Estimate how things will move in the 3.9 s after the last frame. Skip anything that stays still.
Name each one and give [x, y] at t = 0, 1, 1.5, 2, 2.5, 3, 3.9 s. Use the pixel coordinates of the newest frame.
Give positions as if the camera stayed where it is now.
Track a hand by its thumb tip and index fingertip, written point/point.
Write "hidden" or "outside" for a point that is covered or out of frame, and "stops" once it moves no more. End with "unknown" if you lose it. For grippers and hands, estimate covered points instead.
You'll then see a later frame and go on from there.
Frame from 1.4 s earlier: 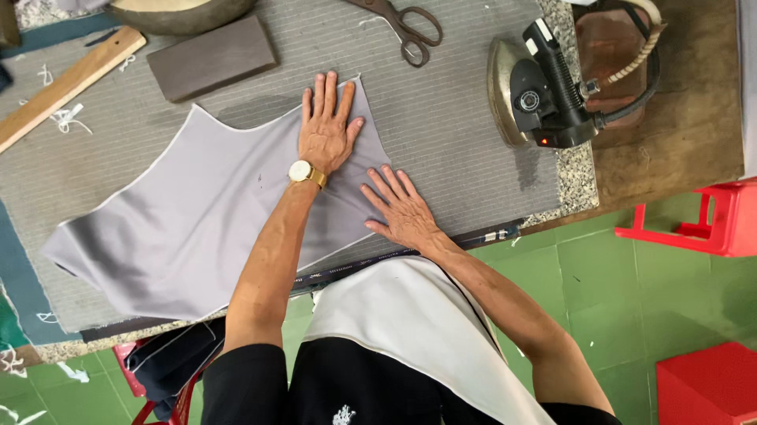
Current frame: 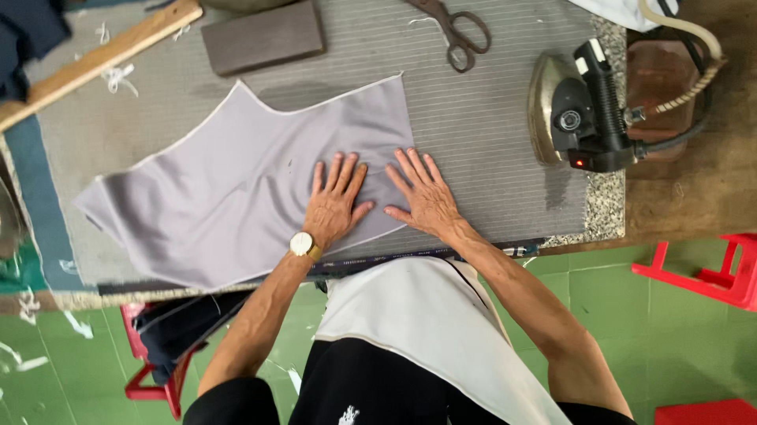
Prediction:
black and silver steam iron: [577, 114] [577, 114] [577, 114] [577, 114] [449, 172] [346, 130] [434, 158]
left hand: [376, 205]/[364, 166] [379, 184]/[371, 148] [367, 212]/[358, 178] [308, 223]/[285, 202] [262, 206]/[232, 190] [274, 175]/[245, 154] [266, 155]/[237, 135]
right hand: [383, 212]/[385, 168] [393, 210]/[393, 173] [457, 161]/[463, 126] [569, 81]/[585, 78] [417, 173]/[431, 136] [298, 136]/[307, 108] [400, 152]/[415, 128]

